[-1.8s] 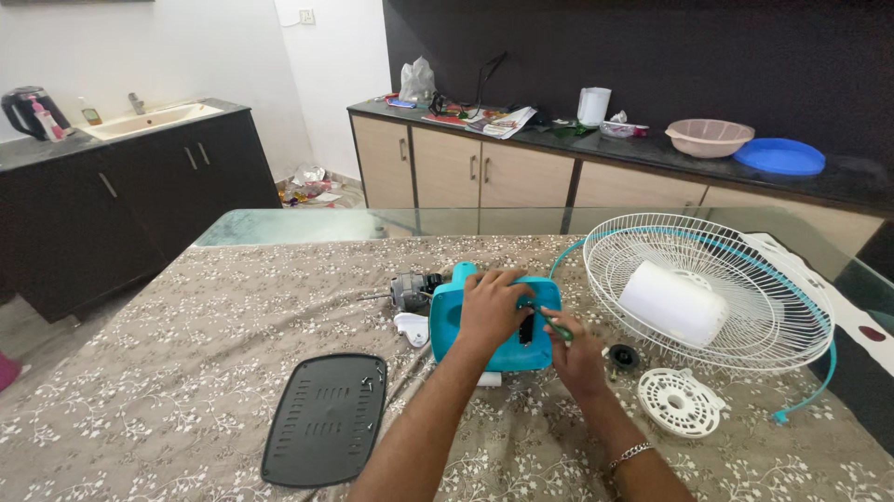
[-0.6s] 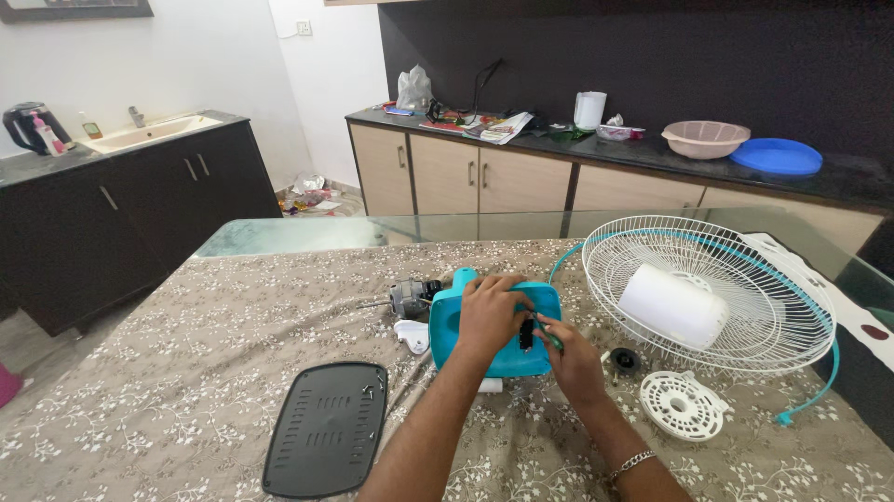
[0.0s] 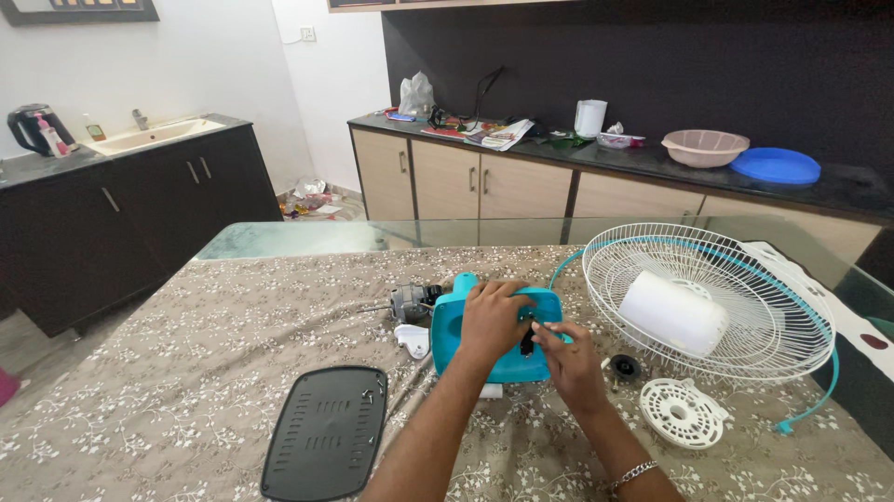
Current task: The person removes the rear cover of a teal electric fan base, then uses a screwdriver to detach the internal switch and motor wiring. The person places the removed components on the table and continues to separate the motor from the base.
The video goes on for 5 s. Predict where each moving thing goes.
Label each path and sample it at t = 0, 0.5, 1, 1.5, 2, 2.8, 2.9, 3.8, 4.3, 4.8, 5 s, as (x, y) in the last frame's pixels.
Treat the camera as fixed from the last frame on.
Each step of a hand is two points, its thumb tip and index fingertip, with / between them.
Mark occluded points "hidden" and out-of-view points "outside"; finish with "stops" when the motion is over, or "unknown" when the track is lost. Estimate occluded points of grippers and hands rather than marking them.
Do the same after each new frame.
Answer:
green-handled screwdriver: (553, 335) (544, 327) (539, 326) stops

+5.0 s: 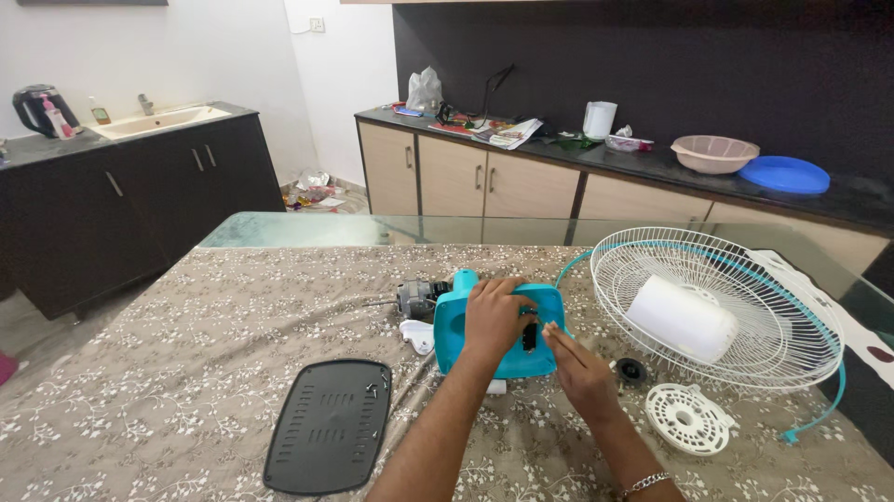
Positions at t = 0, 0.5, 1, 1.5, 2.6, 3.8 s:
right hand: (556, 352)/(545, 330) (553, 346)/(543, 330) (544, 352)/(537, 336) (547, 348)/(545, 333) (548, 356)/(535, 342) (538, 356)/(538, 347)

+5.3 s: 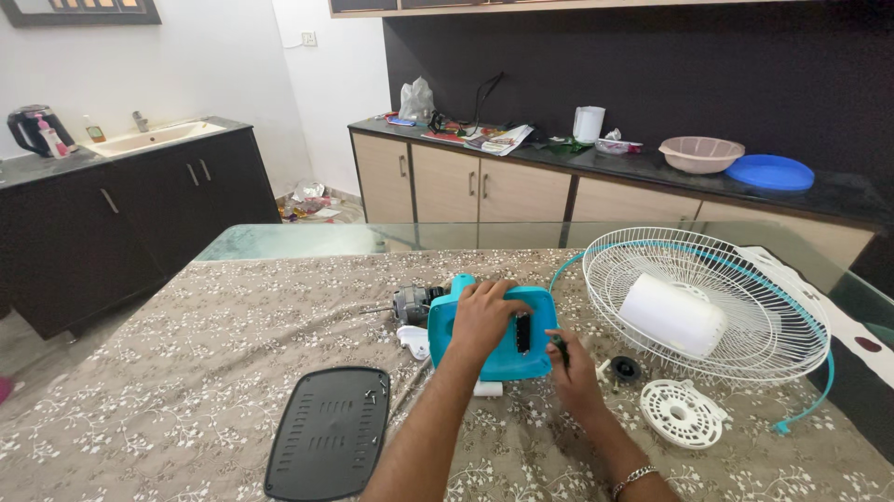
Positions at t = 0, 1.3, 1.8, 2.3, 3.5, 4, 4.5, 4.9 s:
green-handled screwdriver: (562, 349) (550, 361) (547, 361) (544, 363) (542, 368) (545, 366) (557, 360) (585, 333)
left hand: (514, 311)/(527, 312) (524, 322)/(521, 314) (527, 322)/(521, 318) (537, 324)/(526, 320) (367, 381)/(373, 377) (355, 486)/(379, 467) unknown
right hand: (550, 347)/(549, 332) (540, 358)/(539, 344) (537, 361)/(537, 348) (534, 365)/(534, 351) (528, 367)/(528, 353) (532, 364)/(533, 351) (543, 358)/(543, 345) (589, 332)/(589, 332)

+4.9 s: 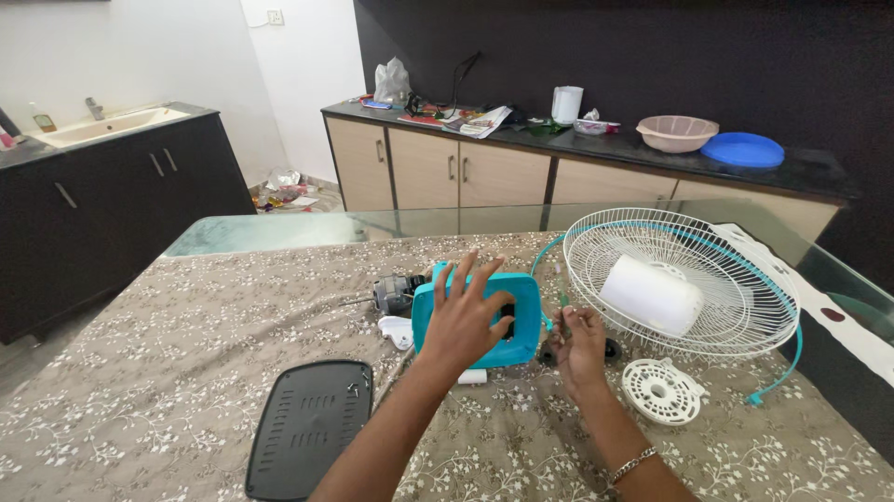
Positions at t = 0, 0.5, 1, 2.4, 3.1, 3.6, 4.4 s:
green-handled screwdriver: (566, 312) (529, 364) (525, 371) (524, 371) (519, 355) (514, 373) (520, 370)
left hand: (510, 322)/(509, 302) (502, 345)/(516, 292) (502, 341)/(516, 291) stops
right hand: (569, 311)/(570, 311) (527, 344)/(517, 355) (525, 352)/(506, 356) (520, 349)/(508, 355) (512, 350)/(517, 349) (512, 348)/(505, 351) (518, 341)/(505, 352)

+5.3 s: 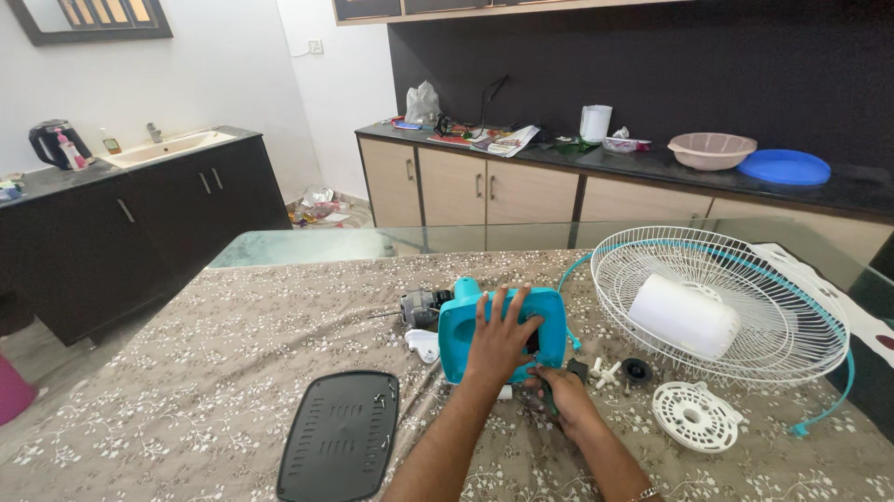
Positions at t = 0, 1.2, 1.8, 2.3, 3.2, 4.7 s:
green-handled screwdriver: (546, 392) (556, 363) (549, 392) (553, 395) (548, 393) (542, 398)
right hand: (543, 367)/(529, 372) (549, 359)/(545, 362) (543, 363)/(537, 362) (546, 368)/(534, 374) (547, 368)/(532, 372) (535, 373)/(543, 362)

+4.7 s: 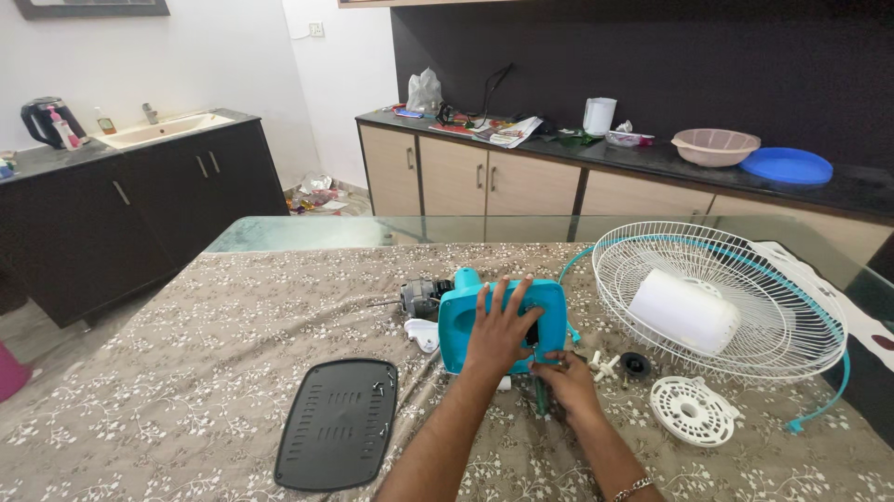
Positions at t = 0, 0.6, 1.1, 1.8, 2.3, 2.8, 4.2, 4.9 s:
green-handled screwdriver: (541, 390) (550, 388) (547, 369) (561, 360) (554, 364) (560, 385) (558, 383) (566, 370)
left hand: (527, 351)/(539, 310) (530, 353)/(541, 309) (513, 337)/(539, 312) (533, 356)/(525, 333) (536, 361)/(526, 348) (533, 355)/(528, 346) (448, 325)/(453, 323) (450, 327)/(456, 333)
right hand: (534, 365)/(543, 355) (536, 360)/(551, 351) (534, 368)/(545, 357) (571, 339)/(553, 347) (557, 354)/(552, 350) (554, 358)/(540, 363) (551, 357)/(550, 360) (556, 371)/(548, 362)

